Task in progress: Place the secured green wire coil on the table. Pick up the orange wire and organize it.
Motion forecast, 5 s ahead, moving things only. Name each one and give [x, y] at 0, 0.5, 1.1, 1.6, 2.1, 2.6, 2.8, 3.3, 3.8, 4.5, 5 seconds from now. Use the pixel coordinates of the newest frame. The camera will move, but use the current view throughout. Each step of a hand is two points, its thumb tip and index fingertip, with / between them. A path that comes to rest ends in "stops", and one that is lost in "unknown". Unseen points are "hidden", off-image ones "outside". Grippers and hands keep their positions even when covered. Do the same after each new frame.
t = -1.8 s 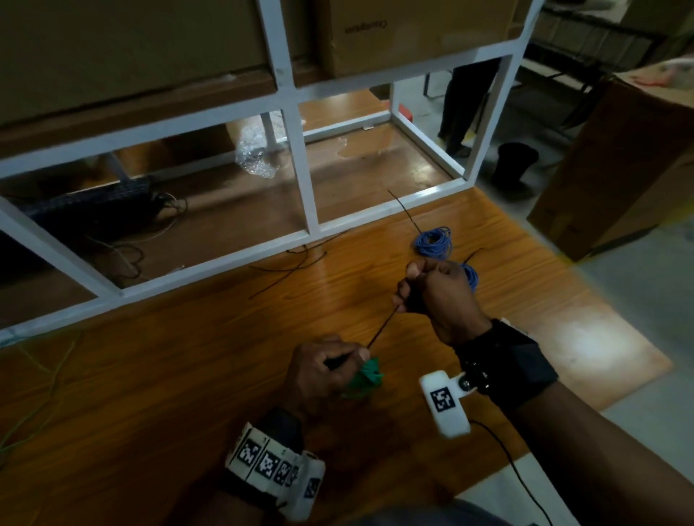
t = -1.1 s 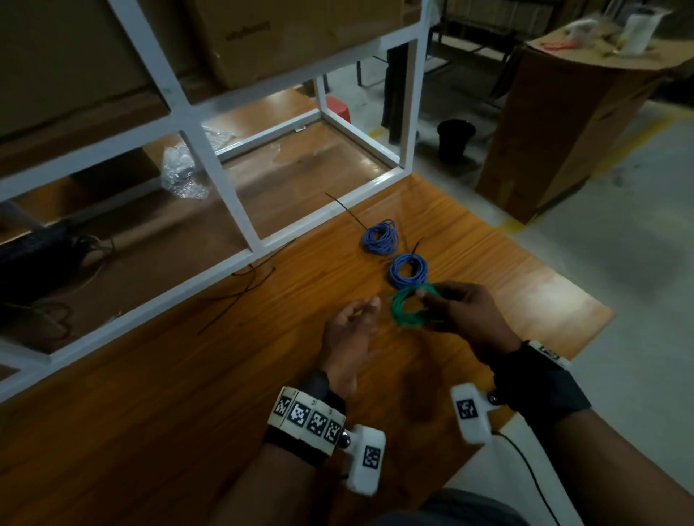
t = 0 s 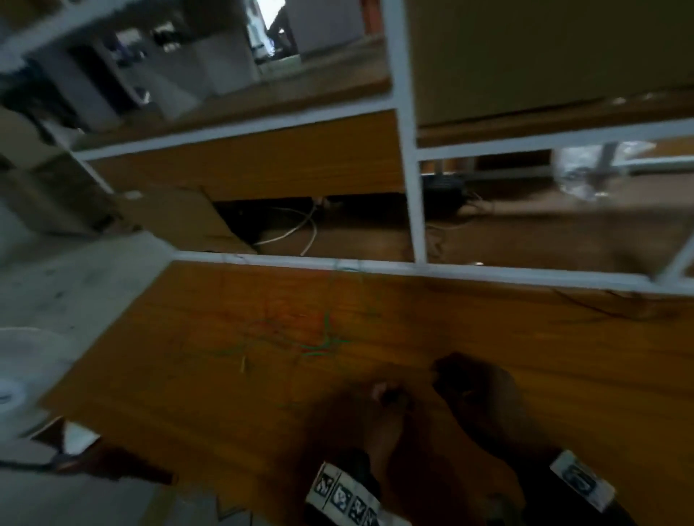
orange wire: [291, 323] [291, 323] [291, 323] [300, 315] [291, 321] [387, 329] [401, 315] [424, 314] [460, 354] [403, 348] [406, 323]
loose green wire: [320, 336] [320, 336] [320, 336] [320, 336] [320, 336] [320, 336] [320, 336] [320, 336] [320, 336] [320, 336] [395, 405]
left hand: [400, 387]/[402, 380] [238, 381]/[241, 367] [247, 395]/[250, 383] [270, 384]/[270, 369] [266, 333]/[274, 301] [302, 305]/[300, 302] [329, 301]/[328, 302] [337, 303]/[345, 304] [405, 371]/[414, 369] [338, 367]/[348, 360] [359, 338]/[366, 338]
right hand: [436, 383]/[430, 371] [320, 380]/[322, 363] [279, 366]/[290, 379] [280, 372]/[281, 367] [276, 336]/[270, 303] [340, 365]/[339, 381] [322, 350]/[305, 374] [351, 338]/[330, 336] [446, 320]/[413, 319] [517, 373]/[492, 372] [379, 350]/[382, 334]

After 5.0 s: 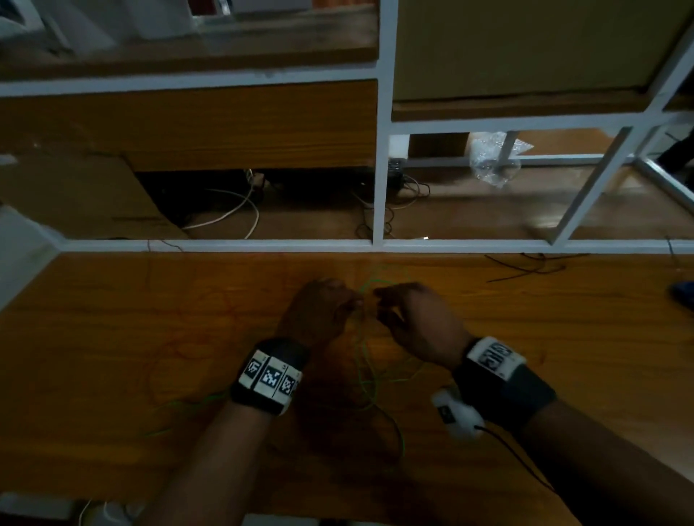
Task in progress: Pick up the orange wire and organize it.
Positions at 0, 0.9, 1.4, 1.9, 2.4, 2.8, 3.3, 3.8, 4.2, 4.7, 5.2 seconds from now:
orange wire: [367, 298] [283, 292] [294, 261] [306, 296] [354, 267] [366, 291] [371, 310] [386, 312] [412, 301] [362, 308] [336, 274]
left hand: [357, 304]/[359, 305] [271, 282]/[276, 280] [281, 266]/[286, 267] [270, 269]/[270, 256] [349, 280]/[346, 275] [355, 271]/[362, 249] [344, 263]/[347, 265] [359, 298]/[354, 301] [393, 299]/[391, 302] [356, 299]/[356, 302] [309, 280]/[310, 278]
right hand: [379, 312]/[376, 298] [318, 288]/[324, 249] [335, 237]/[328, 251] [400, 242]/[389, 257] [421, 244]/[417, 260] [432, 319]/[420, 315] [483, 309]/[482, 326] [526, 392]/[523, 363] [435, 308]/[423, 306] [392, 322]/[402, 293] [421, 261]/[415, 278]

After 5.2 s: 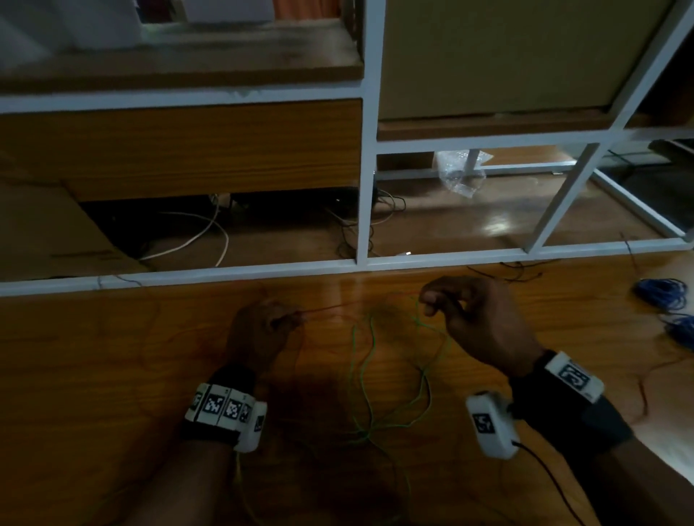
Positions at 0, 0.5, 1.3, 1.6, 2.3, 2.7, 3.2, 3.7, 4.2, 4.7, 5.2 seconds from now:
orange wire: [336, 308] [355, 331] [342, 320] [328, 297] [343, 311] [330, 316] [339, 306] [338, 327] [336, 319] [344, 314] [349, 322]
left hand: [303, 315]/[302, 312] [344, 332]/[349, 335] [323, 321]/[333, 321] [306, 313]/[295, 309] [322, 322]/[333, 318] [316, 318]/[329, 324] [253, 327]/[259, 324] [333, 323]/[334, 307] [312, 307]/[310, 292] [321, 309]/[315, 288] [331, 328]/[341, 315]
right hand: [430, 291]/[426, 309] [365, 339]/[369, 332] [357, 327]/[360, 301] [381, 296]/[363, 296] [352, 333]/[352, 310] [346, 328]/[328, 316] [444, 304]/[429, 292] [355, 345]/[352, 353] [369, 328]/[359, 331] [363, 318]/[367, 334] [367, 318]/[359, 322]

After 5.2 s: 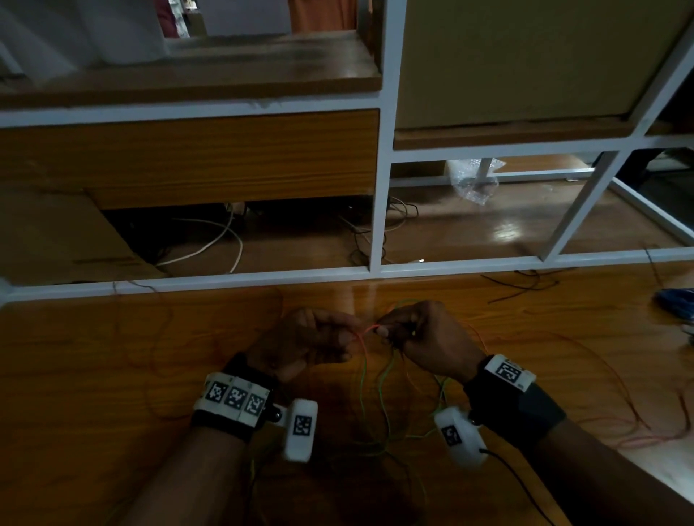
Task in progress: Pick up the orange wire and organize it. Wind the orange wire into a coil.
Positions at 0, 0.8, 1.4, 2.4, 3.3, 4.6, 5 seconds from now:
orange wire: [365, 331] [397, 308] [349, 335] [403, 353] [592, 433] [620, 459] [611, 404]
left hand: [348, 337]/[358, 324] [268, 283]/[293, 299] [337, 301]/[359, 312] [273, 291]/[293, 292] [529, 392]/[538, 422] [563, 397]/[582, 405] [540, 413]/[544, 416]
right hand: [384, 327]/[375, 331] [446, 303]/[440, 311] [372, 327]/[365, 317] [506, 387]/[497, 392] [579, 402]/[563, 407] [648, 423]/[582, 406] [631, 370]/[604, 342]

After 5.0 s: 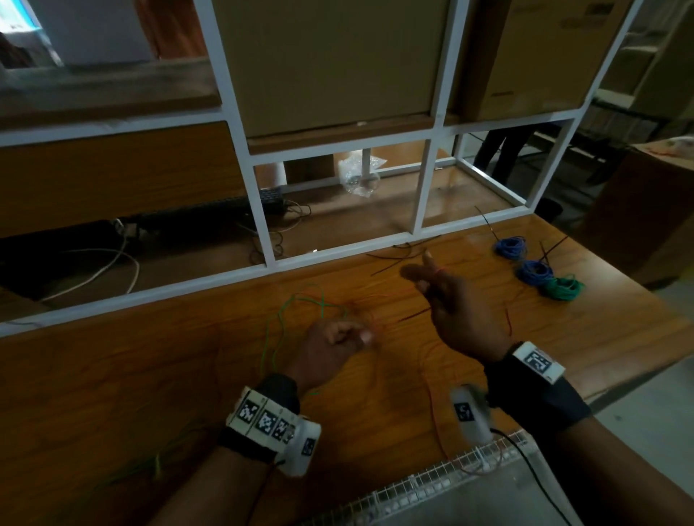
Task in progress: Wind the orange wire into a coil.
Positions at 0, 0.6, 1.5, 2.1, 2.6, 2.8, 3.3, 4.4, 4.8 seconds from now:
orange wire: [412, 314] [392, 352] [401, 313] [430, 220] [405, 324] [408, 345] [416, 306] [400, 332] [461, 218]
left hand: [369, 334]/[373, 336] [399, 296]/[400, 288] [382, 267]/[384, 266] [406, 287]/[420, 288] [390, 311]/[384, 301] [391, 308]/[383, 278] [393, 278]/[407, 288] [402, 267]/[405, 270] [417, 295]/[427, 311]
right hand: [422, 288]/[404, 272] [377, 381]/[355, 397] [395, 313]/[392, 341] [455, 193]/[423, 178] [406, 327]/[402, 342] [394, 344]/[383, 377] [416, 259]/[393, 252] [386, 333]/[376, 354] [482, 193]/[452, 185]

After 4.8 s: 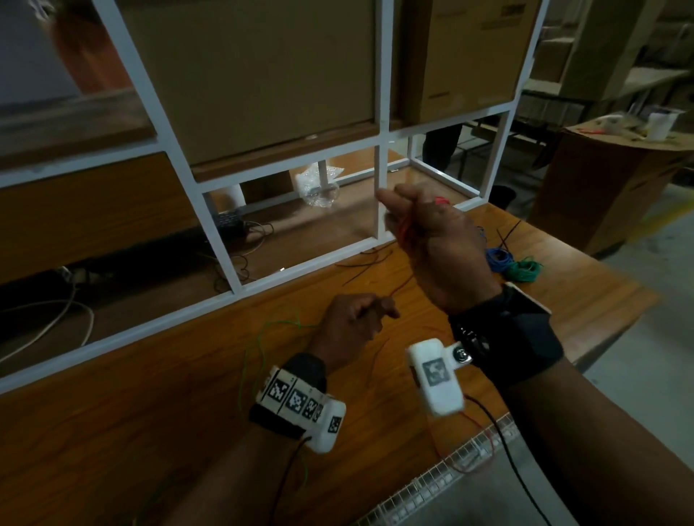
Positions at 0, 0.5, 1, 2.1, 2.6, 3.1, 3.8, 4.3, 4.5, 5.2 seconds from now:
orange wire: [412, 222] [391, 331] [402, 298] [405, 280] [432, 267] [410, 359] [415, 289] [436, 253] [410, 295] [400, 260]
left hand: [383, 304]/[395, 318] [365, 308]/[365, 306] [382, 296]/[388, 294] [390, 273]/[398, 281] [393, 313]/[392, 319] [386, 283]/[390, 279] [386, 261]/[392, 268] [384, 316]/[383, 324] [378, 315]/[380, 317] [397, 307]/[413, 312]
right hand: [427, 196]/[399, 192] [383, 342]/[383, 367] [399, 259]/[373, 257] [407, 240]/[380, 245] [428, 289]/[411, 289] [398, 353]/[401, 391] [418, 246]/[383, 254] [419, 273]/[400, 245] [402, 319]/[393, 321] [419, 234]/[393, 223]

